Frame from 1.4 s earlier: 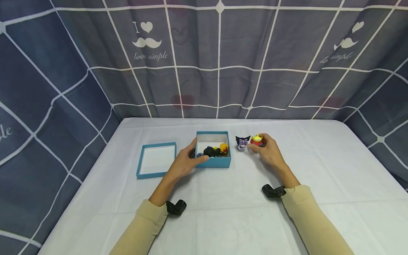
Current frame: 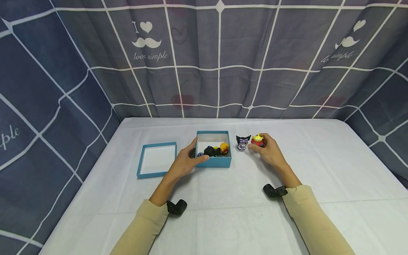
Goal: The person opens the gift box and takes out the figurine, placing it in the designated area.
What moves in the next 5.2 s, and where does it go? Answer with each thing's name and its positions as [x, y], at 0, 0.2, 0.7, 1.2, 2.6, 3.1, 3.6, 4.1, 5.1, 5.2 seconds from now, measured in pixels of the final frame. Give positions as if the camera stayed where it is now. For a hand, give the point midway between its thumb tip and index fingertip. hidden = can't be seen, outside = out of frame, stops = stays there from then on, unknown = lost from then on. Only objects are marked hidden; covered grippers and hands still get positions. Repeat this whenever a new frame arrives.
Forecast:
right hand: [253, 141] [253, 142] [259, 137] [261, 133] [219, 141] [209, 143] [206, 143] [204, 148] [204, 143] [204, 143]

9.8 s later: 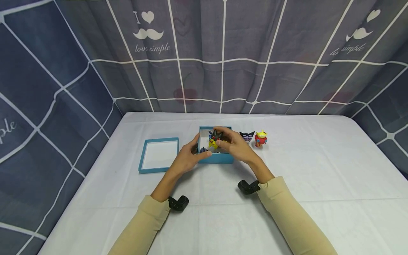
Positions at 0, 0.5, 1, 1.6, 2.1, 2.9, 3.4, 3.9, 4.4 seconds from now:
yellow Pikachu figurine with dark hood: [215, 140] [214, 141] [216, 140] [218, 138] [222, 137] [227, 135] [236, 134] [253, 132] [275, 133]
right hand: [213, 135] [214, 136] [215, 136] [218, 131] [223, 132] [228, 131] [238, 130] [257, 127] [280, 128]

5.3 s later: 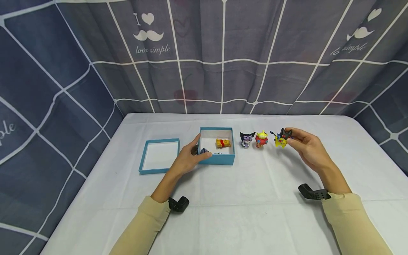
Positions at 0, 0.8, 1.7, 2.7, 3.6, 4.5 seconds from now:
yellow Pikachu figurine with dark hood: [282, 138] [276, 143] stops
right hand: [287, 136] [279, 140] stops

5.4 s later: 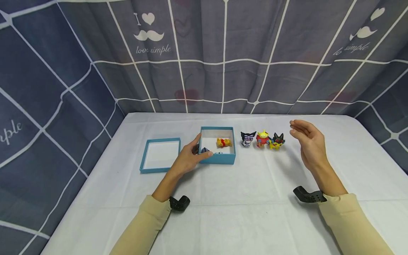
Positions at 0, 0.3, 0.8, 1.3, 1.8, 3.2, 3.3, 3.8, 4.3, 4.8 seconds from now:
right hand: [293, 126] [283, 125] [249, 134] [218, 143] [210, 143] stops

